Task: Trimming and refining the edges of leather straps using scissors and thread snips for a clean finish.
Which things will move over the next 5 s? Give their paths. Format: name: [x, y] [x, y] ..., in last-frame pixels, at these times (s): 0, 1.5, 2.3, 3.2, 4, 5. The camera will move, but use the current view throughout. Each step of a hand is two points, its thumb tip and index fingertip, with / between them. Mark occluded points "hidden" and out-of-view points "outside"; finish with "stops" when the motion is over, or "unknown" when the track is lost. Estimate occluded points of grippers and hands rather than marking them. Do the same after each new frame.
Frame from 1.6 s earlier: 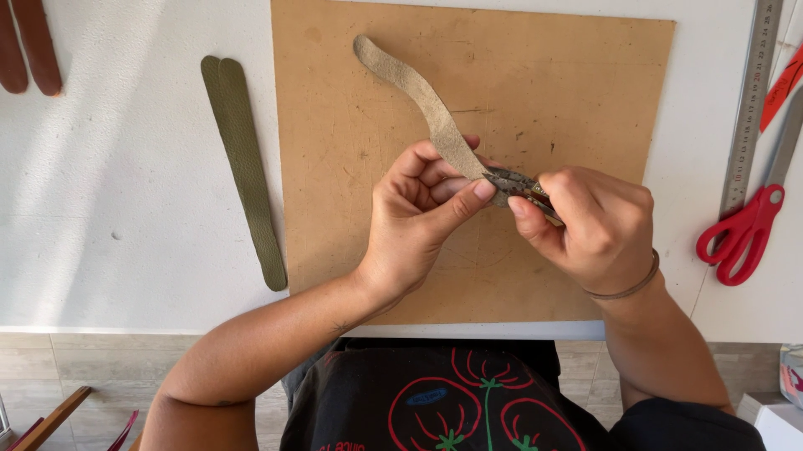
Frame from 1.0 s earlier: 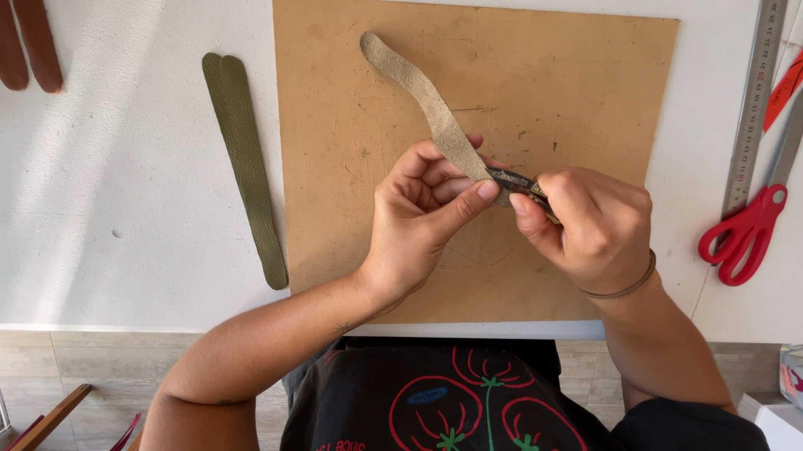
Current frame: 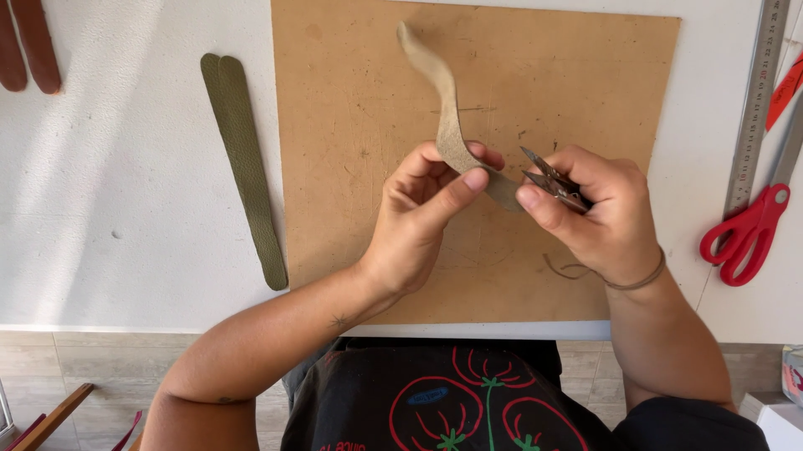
olive green leather strap with tan underside: [450, 138] [453, 158] [456, 150] [458, 148] [461, 154] [465, 160]
metal thread snips: [557, 183] [540, 188] [539, 189] [535, 192] [532, 193] [546, 184]
left hand: [479, 181]/[475, 158] [488, 185]/[462, 171] [493, 193]/[476, 153] [497, 200]/[477, 156] [503, 208]/[481, 163] [486, 182]/[482, 165]
right hand: [524, 187]/[543, 199] [537, 192]/[565, 197] [533, 196]/[568, 200] [531, 197]/[564, 201] [528, 201]/[562, 204] [541, 193]/[567, 186]

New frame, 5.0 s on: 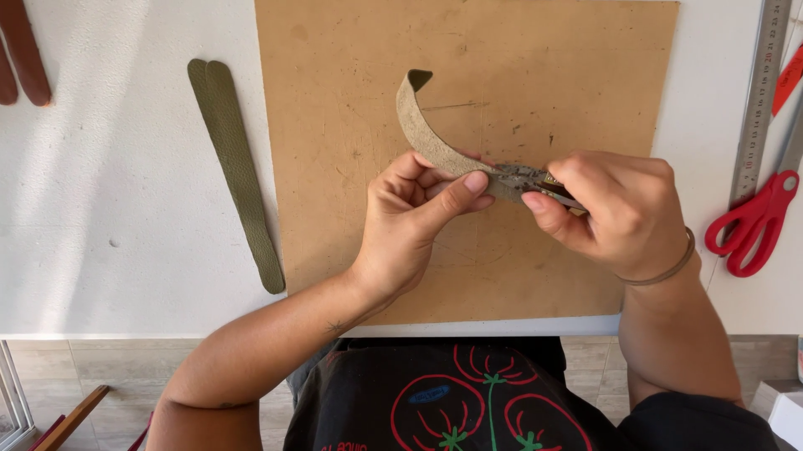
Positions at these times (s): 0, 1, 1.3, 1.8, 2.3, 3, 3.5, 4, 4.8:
metal thread snips: [540, 183] [535, 187] [534, 188] [562, 190] [544, 186] [539, 187] [535, 186] [530, 189] [573, 173]
left hand: [476, 183]/[472, 166] [486, 196]/[475, 185] [489, 201]/[479, 185] [487, 194]/[498, 173] [484, 187]/[496, 170] [486, 190]/[499, 169] [487, 191]/[501, 173] [493, 199]/[506, 176] [490, 187]/[491, 164]
right hand: [535, 192]/[562, 184] [529, 194]/[563, 194] [529, 196]/[561, 195] [554, 198]/[574, 194] [543, 196]/[571, 187] [536, 196]/[568, 193] [532, 196]/[565, 193] [527, 199]/[561, 199] [560, 180]/[582, 176]

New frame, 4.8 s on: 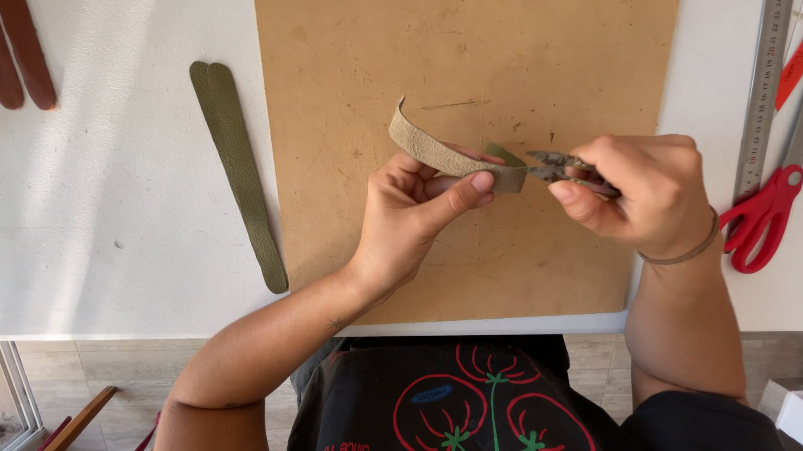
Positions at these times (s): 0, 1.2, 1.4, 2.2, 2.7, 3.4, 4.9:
olive green leather strap with tan underside: [459, 164] [457, 164] [456, 165] [456, 165] [457, 165] [488, 168] [494, 113]
metal thread snips: [571, 170] [529, 176] [529, 179] [522, 177] [518, 178] [543, 152] [529, 96]
left hand: [487, 185]/[489, 163] [479, 185]/[464, 145] [482, 187]/[473, 144] [485, 190]/[475, 144] [486, 193]/[478, 147] [462, 161]/[468, 142] [460, 95]/[466, 99]
right hand: [558, 177]/[581, 174] [524, 184]/[560, 184] [524, 184]/[563, 190] [516, 184]/[556, 188] [514, 183]/[555, 191] [527, 173]/[540, 147] [516, 117]/[540, 116]

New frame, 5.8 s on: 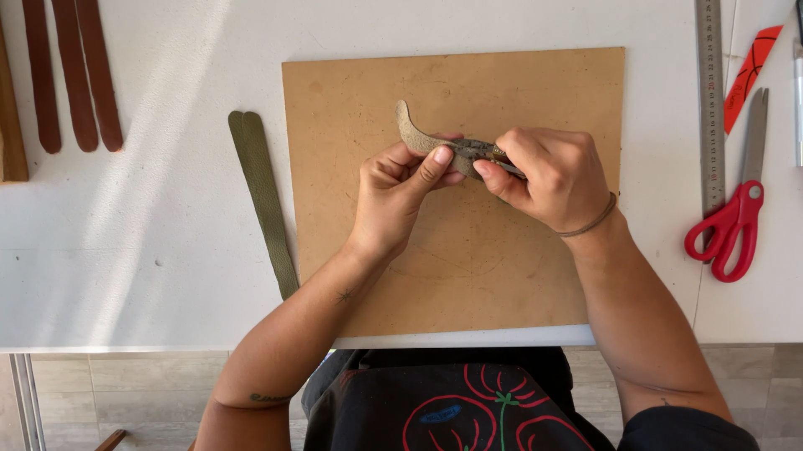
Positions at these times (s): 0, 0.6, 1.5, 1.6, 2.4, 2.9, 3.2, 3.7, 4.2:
olive green leather strap with tan underside: [460, 163] [463, 166] [466, 173] [468, 173] [473, 165] [467, 168] [469, 169] [473, 174] [472, 176]
metal thread snips: [491, 153] [488, 155] [486, 157] [486, 157] [507, 158] [496, 158] stops
left hand: [448, 144]/[455, 143] [454, 151]/[460, 147] [461, 158]/[467, 157] [461, 159]/[467, 156] [447, 149]/[438, 146] [446, 151]/[436, 148] [446, 157]/[438, 152] [441, 153]/[444, 146] [447, 160]/[453, 159]
right hand: [481, 165]/[508, 160] [479, 172]/[507, 162] [480, 173]/[510, 165] [482, 171]/[511, 165] [495, 165]/[511, 163] [485, 172]/[514, 166] [485, 172]/[515, 167] [490, 174]/[521, 170] [485, 178]/[518, 174]

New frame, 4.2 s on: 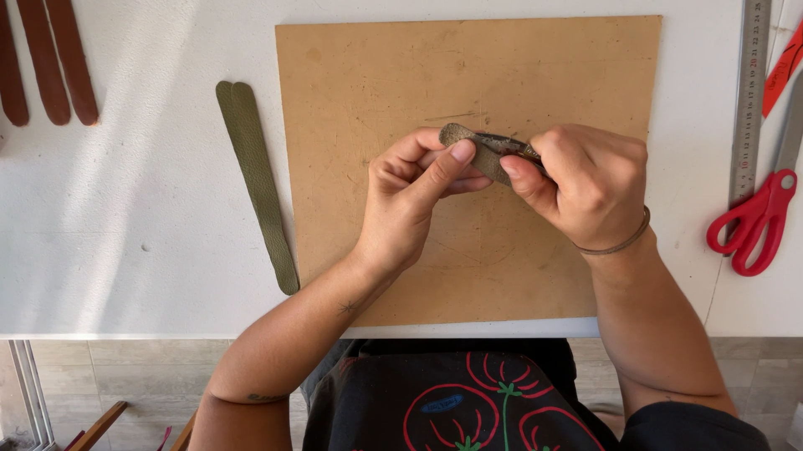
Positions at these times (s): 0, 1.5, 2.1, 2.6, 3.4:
olive green leather strap with tan underside: [491, 164] [442, 116] [487, 71] [455, 111] [394, 231]
metal thread snips: [518, 149] [587, 142] [658, 101] [618, 91] [633, 137]
left hand: [463, 146]/[469, 144] [289, 61]/[326, 72] [347, 75]/[351, 83] [354, 108]/[363, 127] [338, 296]/[341, 296]
right hand: [505, 166]/[540, 162] [545, 158]/[562, 170] [647, 59]/[628, 66] [587, 118]/[622, 55] [425, 138]/[437, 139]

